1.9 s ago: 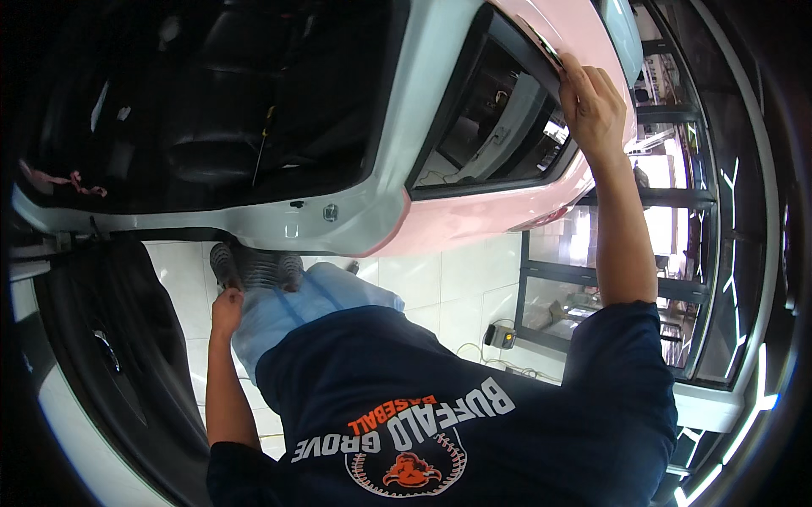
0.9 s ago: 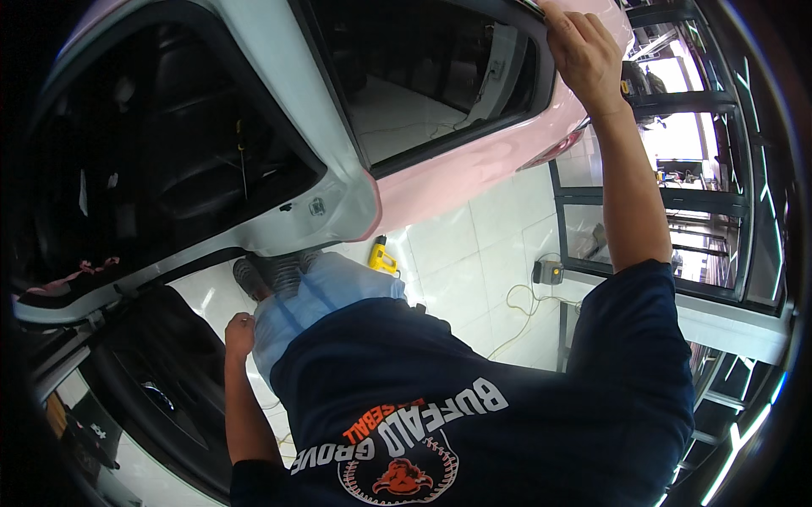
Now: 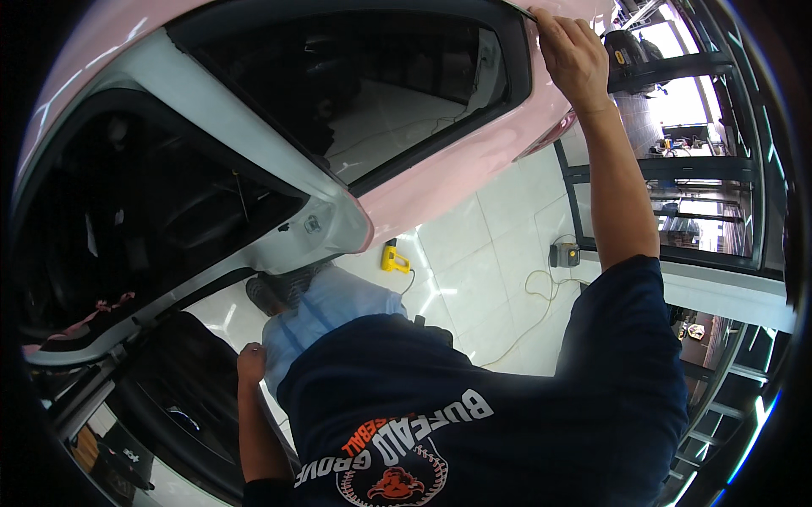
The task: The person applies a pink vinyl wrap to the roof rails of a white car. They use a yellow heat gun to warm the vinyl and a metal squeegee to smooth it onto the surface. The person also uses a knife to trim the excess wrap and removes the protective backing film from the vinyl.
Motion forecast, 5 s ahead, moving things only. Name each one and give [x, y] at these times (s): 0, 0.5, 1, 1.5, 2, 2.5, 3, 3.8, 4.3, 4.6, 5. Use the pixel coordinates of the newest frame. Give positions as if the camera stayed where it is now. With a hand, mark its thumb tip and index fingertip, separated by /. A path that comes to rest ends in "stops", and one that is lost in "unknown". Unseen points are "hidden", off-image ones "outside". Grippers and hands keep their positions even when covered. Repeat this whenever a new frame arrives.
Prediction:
slim metal utility knife: [521, 11] [540, 23] [546, 42] [538, 56] [538, 71] [537, 92] [535, 107] [515, 122] [502, 127] [492, 130] [464, 144]
left hand: [261, 347]/[261, 349] [261, 351]/[261, 352] [256, 353]/[256, 353] [254, 354]/[256, 358] [253, 360]/[253, 365] [248, 359]/[249, 361] [244, 362]/[245, 363] [230, 355]/[231, 357] [219, 351]/[219, 352] [212, 347]/[213, 348] [203, 345]/[205, 346]
right hand: [545, 28]/[536, 9] [559, 36]/[551, 19] [555, 57]/[550, 40] [543, 75]/[544, 59] [539, 91]/[541, 78] [539, 110]/[542, 98] [534, 125]/[536, 115] [505, 139]/[509, 135] [490, 139]/[490, 143] [476, 138]/[474, 147] [448, 151]/[440, 161]

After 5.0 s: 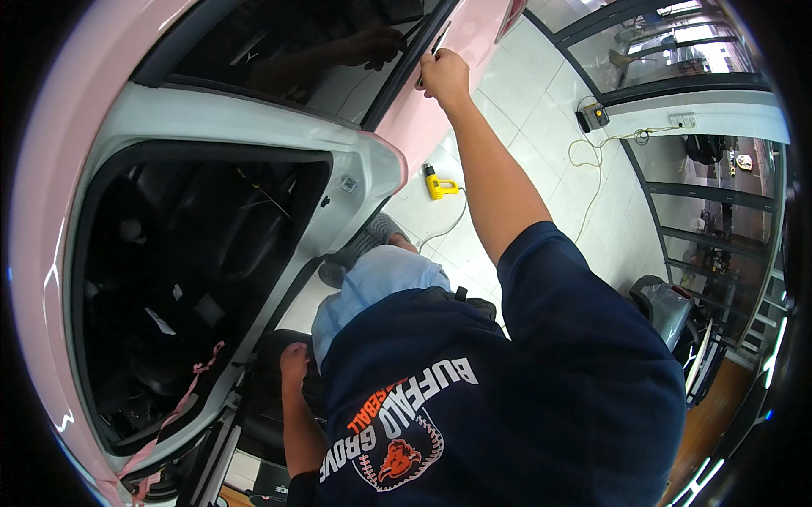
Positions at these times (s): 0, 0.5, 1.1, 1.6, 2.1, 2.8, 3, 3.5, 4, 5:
slim metal utility knife: [438, 43] [415, 74] [422, 90] [422, 152] [452, 96] hidden hidden hidden hidden hidden
long pink vinyl offcut strip: [181, 403] [181, 403] [181, 403] [181, 403] [181, 403] [181, 403] [119, 424] [113, 417] [107, 406] [111, 413]
left hand: [303, 346]/[305, 346] [297, 351]/[300, 351] [294, 355]/[298, 356] [305, 293]/[304, 290] [302, 276]/[300, 272] [128, 428]/[129, 429] [118, 442]/[125, 456] [116, 457]/[117, 451] stops
right hand: [428, 56]/[427, 68] [406, 85]/[405, 94] [408, 110]/[408, 119] [419, 172]/[420, 174] [452, 114]/[448, 109] unknown

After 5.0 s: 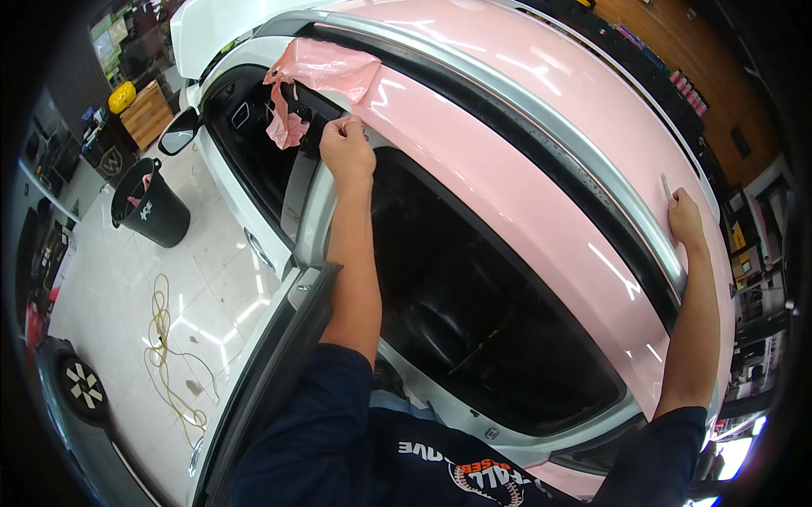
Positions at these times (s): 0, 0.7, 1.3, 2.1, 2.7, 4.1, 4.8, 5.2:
long pink vinyl offcut strip: [354, 118] [351, 117] [359, 201] [364, 206] [364, 259] [372, 199] [392, 234] [410, 294]
left hand: [356, 115]/[356, 121] [355, 118]/[351, 121] [365, 125]/[364, 124] [349, 117]/[356, 122] [347, 128]/[350, 134] [349, 132]/[356, 132] [382, 237]/[392, 238] [404, 349]/[408, 351]
right hand: [675, 201]/[675, 200] [675, 201]/[674, 199] [676, 204]/[676, 203] [669, 196]/[667, 195] [670, 200]/[669, 199] [673, 204]/[673, 205] [677, 188]/[681, 190] [605, 228]/[602, 215]

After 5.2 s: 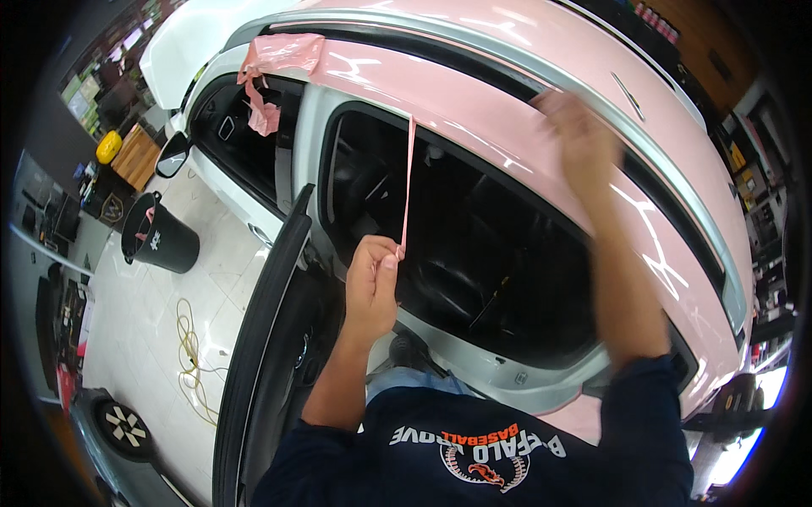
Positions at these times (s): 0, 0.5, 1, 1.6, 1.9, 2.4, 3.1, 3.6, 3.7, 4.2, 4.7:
long pink vinyl offcut strip: [405, 228] [455, 289] [495, 339] [515, 324] [515, 356] [559, 370] [599, 389] [572, 407] [583, 408] [576, 392] [560, 398]
left hand: [391, 255]/[397, 258] [426, 350]/[428, 355] [451, 251]/[449, 253] [513, 334]/[517, 325] [476, 400]/[486, 387] [470, 399]/[480, 377] [647, 329]/[637, 321] [615, 397]/[617, 394] [634, 398]/[634, 394] [590, 332]/[596, 328] [591, 365]/[581, 375]
right hand: [549, 107]/[548, 101] [468, 202]/[460, 208] [518, 324]/[505, 334] [521, 391]/[511, 387] [612, 276]/[598, 266] [610, 334]/[605, 339] [590, 410]/[581, 415] [565, 427]/[562, 413] [588, 421]/[599, 401] [597, 406]/[587, 388] [567, 399]/[571, 390]

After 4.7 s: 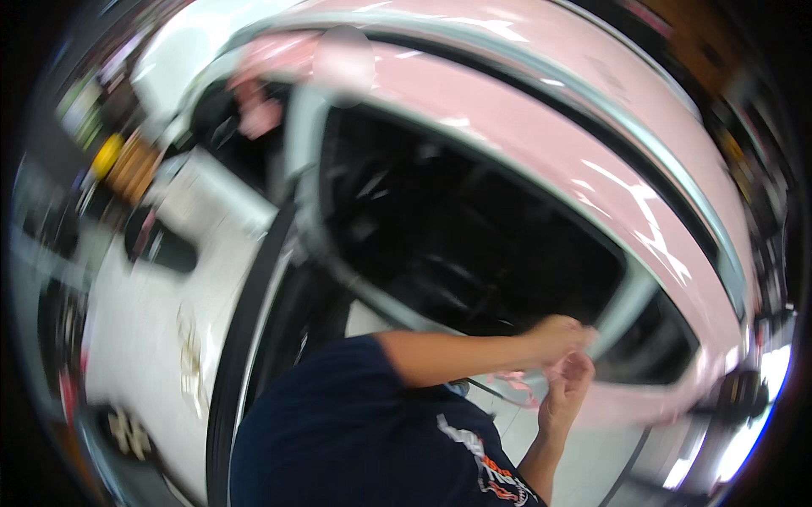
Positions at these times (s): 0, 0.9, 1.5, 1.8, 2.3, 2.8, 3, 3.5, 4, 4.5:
long pink vinyl offcut strip: [558, 368] [486, 307] [450, 267] [472, 253] [458, 183] [333, 218] [257, 196] hidden hidden hidden
left hand: [584, 329]/[576, 341] [473, 288]/[487, 290] [442, 259]/[457, 246] [459, 262]/[455, 225] [462, 188]/[456, 152] [315, 219]/[312, 179] [335, 298]/[327, 259] [354, 355]/[350, 345] [376, 336]/[372, 325] [447, 162]/[443, 159]
right hand: [565, 367]/[568, 358] [497, 319]/[503, 300] [463, 278]/[470, 264] [461, 257]/[452, 232] [466, 197]/[453, 158] [347, 239]/[322, 188] [270, 211]/[253, 145] [67, 213]/[62, 201] [198, 121]/[201, 109] [600, 277]/[591, 264]

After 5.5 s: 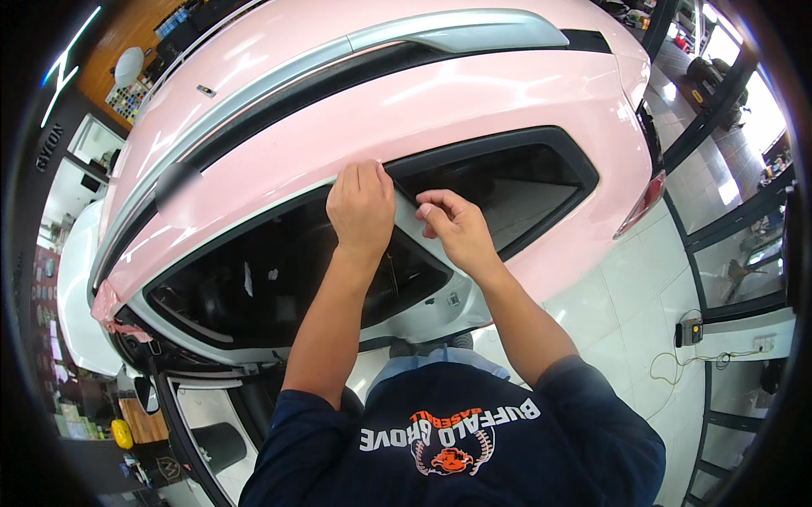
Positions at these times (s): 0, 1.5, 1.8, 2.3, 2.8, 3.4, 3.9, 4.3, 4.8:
short thin pink vinyl offcut strip: hidden [430, 165] [460, 179] [505, 172] [555, 197] [554, 204] [568, 192] [575, 190] [571, 224]
left hand: [380, 167]/[375, 169] [407, 182]/[405, 178] [465, 166]/[447, 165] [501, 235]/[501, 211] [516, 277]/[518, 253] [550, 167]/[536, 145] [563, 156]/[560, 149] [569, 207]/[573, 201] [573, 210]/[566, 205]
right hand: [424, 206]/[418, 201] [433, 181]/[438, 191] [464, 220]/[467, 229] [533, 174]/[530, 192] [559, 166]/[549, 185] [559, 207]/[547, 219] [587, 193]/[573, 202] [576, 176]/[570, 185] [573, 231]/[564, 238]

